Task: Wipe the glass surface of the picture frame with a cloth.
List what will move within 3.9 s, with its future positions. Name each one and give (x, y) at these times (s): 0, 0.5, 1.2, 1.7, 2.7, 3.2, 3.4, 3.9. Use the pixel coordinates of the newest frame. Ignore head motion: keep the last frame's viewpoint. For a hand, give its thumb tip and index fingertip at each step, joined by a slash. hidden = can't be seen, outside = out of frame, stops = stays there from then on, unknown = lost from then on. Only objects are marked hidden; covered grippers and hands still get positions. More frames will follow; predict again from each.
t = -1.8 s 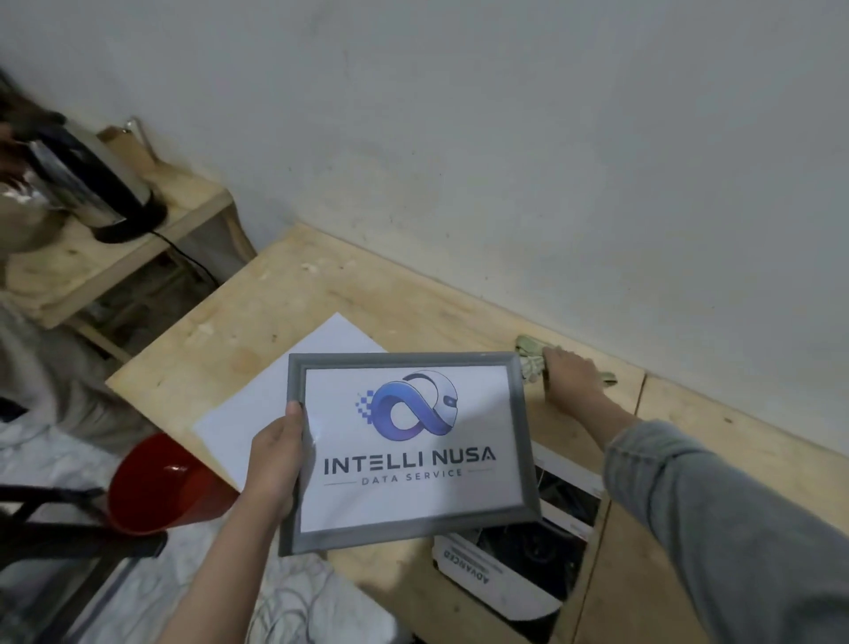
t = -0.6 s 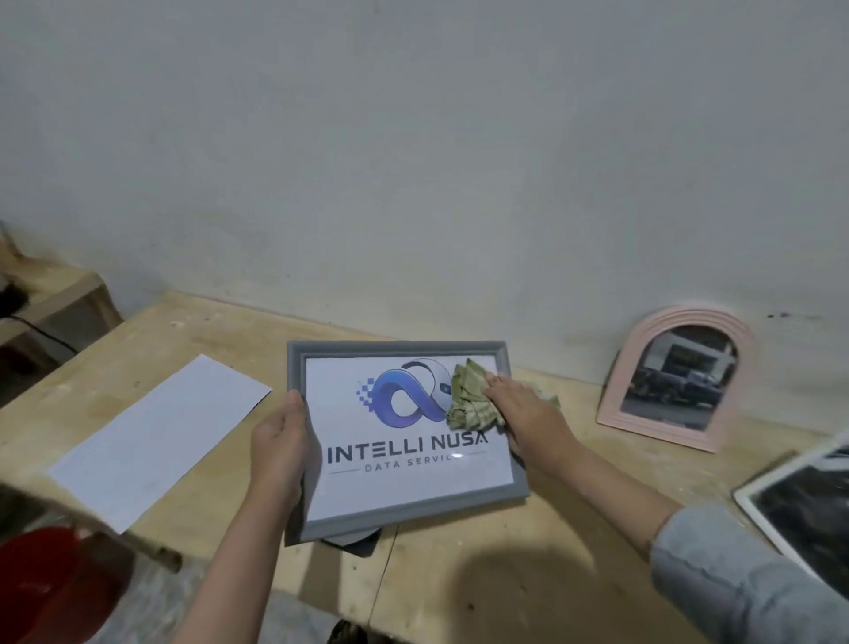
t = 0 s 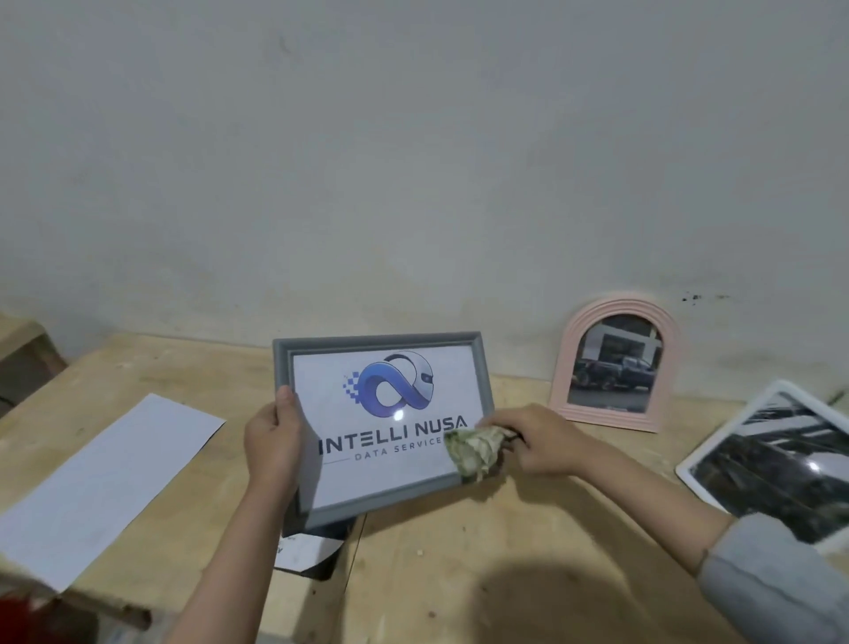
gray picture frame with logo: (387, 428) (405, 413) (423, 450) (442, 450) (433, 446) (393, 433) (390, 433) (443, 436)
green checked cloth: (478, 450) (473, 378) (488, 449) (458, 436) (449, 389) (442, 522) (434, 505) (402, 406)
left hand: (285, 385)/(289, 427) (284, 378)/(292, 418) (310, 403)/(309, 451) (305, 402)/(320, 436) (283, 396)/(305, 423) (254, 395)/(265, 434) (267, 396)/(262, 445) (308, 387)/(314, 426)
right hand: (517, 442)/(480, 431) (522, 403)/(481, 357) (529, 429)/(483, 425) (509, 459)/(460, 404) (499, 408)/(460, 362) (502, 514)/(442, 491) (490, 482)/(431, 462) (461, 423)/(407, 373)

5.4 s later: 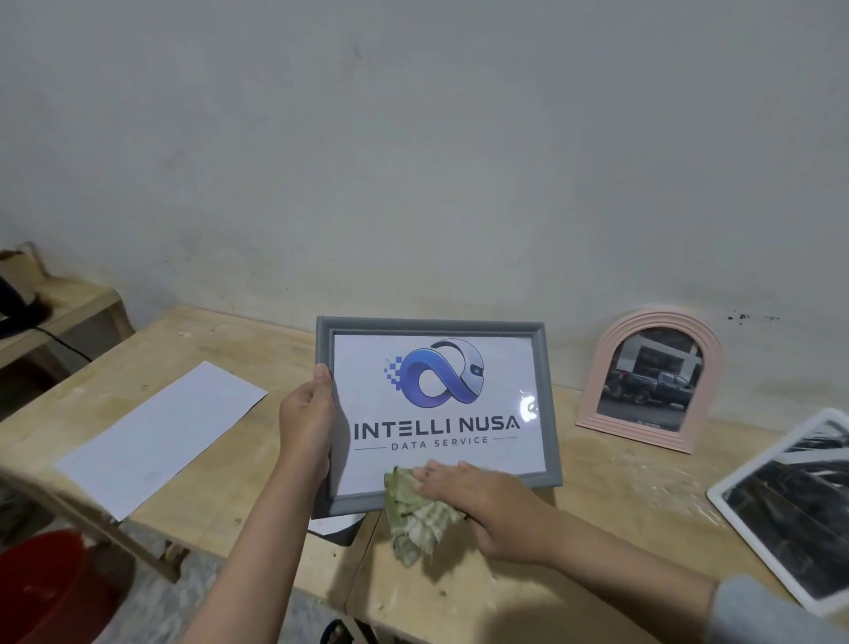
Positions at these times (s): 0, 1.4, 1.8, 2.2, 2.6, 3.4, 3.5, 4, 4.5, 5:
gray picture frame with logo: (438, 412) (453, 431) (477, 438) (476, 438) (451, 425) (459, 441) (447, 436) (399, 415) (417, 413) (382, 388)
green checked cloth: (419, 513) (391, 509) (405, 387) (397, 494) (419, 509) (421, 352) (438, 351) (523, 325) (501, 319) (493, 367)
left hand: (321, 364)/(324, 403) (331, 383)/(351, 408) (369, 376)/(383, 407) (372, 379)/(367, 425) (344, 377)/(334, 420) (335, 384)/(335, 434) (322, 381)/(334, 426) (270, 372)/(284, 407) (287, 376)/(302, 412) (254, 375)/(273, 406)
right hand: (484, 507)/(418, 478) (447, 482)/(388, 469) (460, 402)/(414, 360) (443, 487)/(390, 464) (465, 484)/(411, 478) (459, 352)/(421, 338) (465, 354)/(438, 337) (584, 342)/(535, 315) (531, 355)/(508, 316) (536, 407)/(499, 366)

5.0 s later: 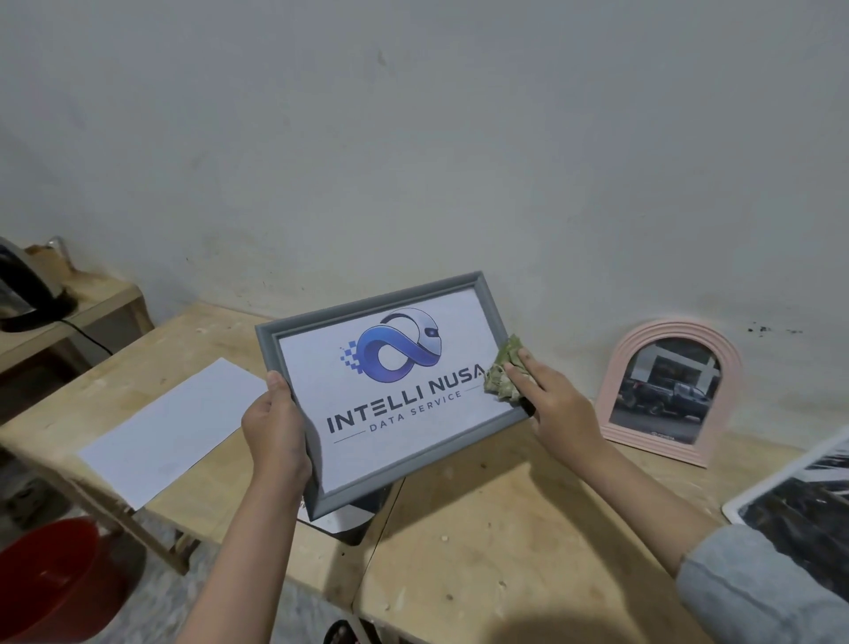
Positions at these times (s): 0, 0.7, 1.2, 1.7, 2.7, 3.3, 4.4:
gray picture frame with logo: (395, 389) (414, 374) (424, 370) (412, 366) (464, 402) (468, 403) (324, 379)
green checked cloth: (505, 372) (527, 357) (465, 397) (429, 452) (359, 340) (369, 435) (407, 426)
left hand: (272, 372)/(289, 403) (307, 377)/(337, 408) (330, 371)/(362, 395) (328, 373)/(356, 392) (331, 359)/(374, 360) (338, 374)/(374, 406) (237, 383)/(249, 409)
right hand: (548, 414)/(512, 371) (555, 397)/(538, 347) (495, 436)/(473, 389) (443, 459)/(425, 434) (412, 373)/(367, 333) (419, 460)/(367, 440) (434, 419)/(400, 394)

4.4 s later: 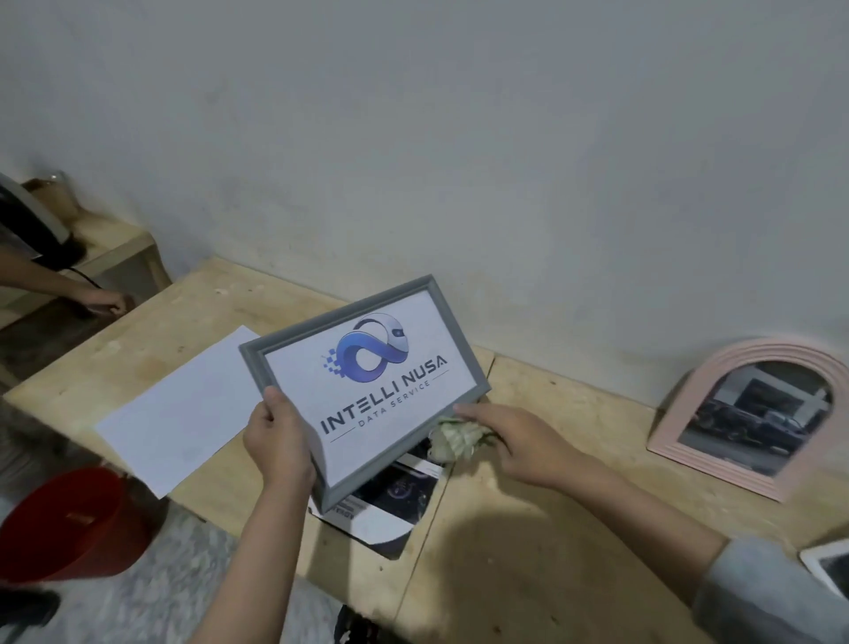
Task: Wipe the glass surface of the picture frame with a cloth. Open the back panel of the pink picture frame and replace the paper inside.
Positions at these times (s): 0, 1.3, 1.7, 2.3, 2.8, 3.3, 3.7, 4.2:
gray picture frame with logo: (370, 388) (338, 329) (487, 343) (551, 359) (553, 352) stops
green checked cloth: (458, 440) hidden hidden (417, 344) stops
left hand: (270, 388)/(285, 422) (256, 301)/(256, 316) (407, 294)/(411, 313) (473, 314)/(469, 331) (480, 305)/(477, 322) (551, 380)/(520, 376) (721, 388)/(683, 372) (740, 370)/(706, 362)
right hand: (492, 440)/(454, 407) (453, 312)/(449, 309) (594, 366)/(604, 357) (623, 397)/(643, 377) (616, 387)/(652, 370) (713, 429)/(748, 420) (828, 453)/outside (840, 435)/(826, 418)

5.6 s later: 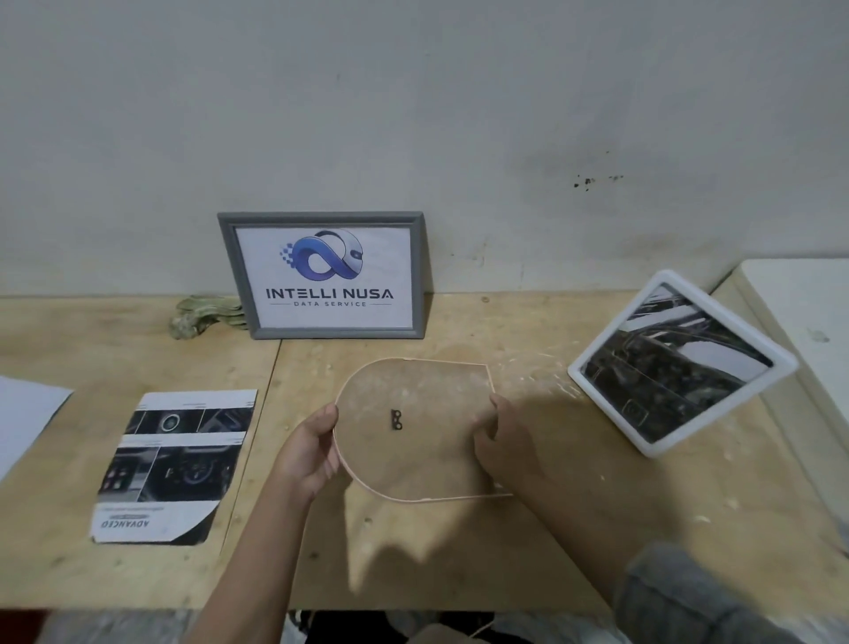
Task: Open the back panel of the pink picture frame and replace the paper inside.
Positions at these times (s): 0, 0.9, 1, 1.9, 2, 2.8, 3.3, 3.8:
pink arched picture frame: (419, 430) (397, 449) (396, 453) (367, 461) stops
brown arched back panel: (419, 430) (395, 447) (394, 452) (353, 445) (346, 439) (570, 527) (589, 527) (584, 525)
left hand: (340, 412)/(361, 402) (308, 427)/(318, 409) (314, 433)/(316, 421) (279, 402)/(287, 403) (273, 396)/(280, 400) (531, 491)/(506, 479) (550, 517)/(520, 460) (412, 461)/(402, 447)
right hand: (478, 421)/(492, 393) (447, 428)/(464, 403) (444, 428)/(462, 405) (418, 411)/(440, 400) (412, 407)/(434, 396) (608, 518)/(635, 508) (593, 522)/(641, 491) (482, 472)/(500, 433)

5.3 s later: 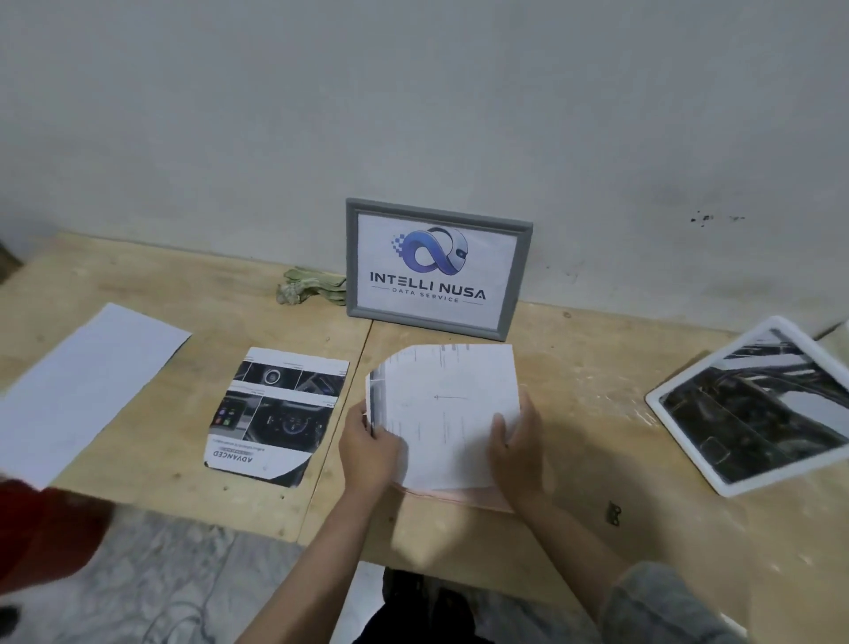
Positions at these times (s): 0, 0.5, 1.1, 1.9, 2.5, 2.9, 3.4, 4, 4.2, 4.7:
car photo paper with white back: (443, 416) (241, 415) outside outside (30, 383) stops
car brochure page with ADVANCED text: (276, 416) (276, 416) (276, 416) (276, 416) (276, 416) (274, 418) (278, 404) (353, 392) (415, 412) (449, 439)
left hand: (378, 431)/(376, 408) (228, 444)/(215, 445) (23, 437)/(3, 443) (81, 436)/(55, 427) (235, 446)/(212, 452) (235, 447)/(211, 453) (214, 453)/(216, 442) (283, 394)/(279, 379) (350, 398)/(346, 379) (417, 452)/(412, 404)
right hand: (499, 415)/(514, 392) (329, 378)/(336, 348) (89, 362)/(104, 337) (120, 383)/(127, 345) (296, 386)/(301, 351) (291, 384)/(306, 362) (291, 371)/(306, 347) (391, 371)/(392, 358) (456, 403)/(469, 387) (475, 462)/(486, 437)

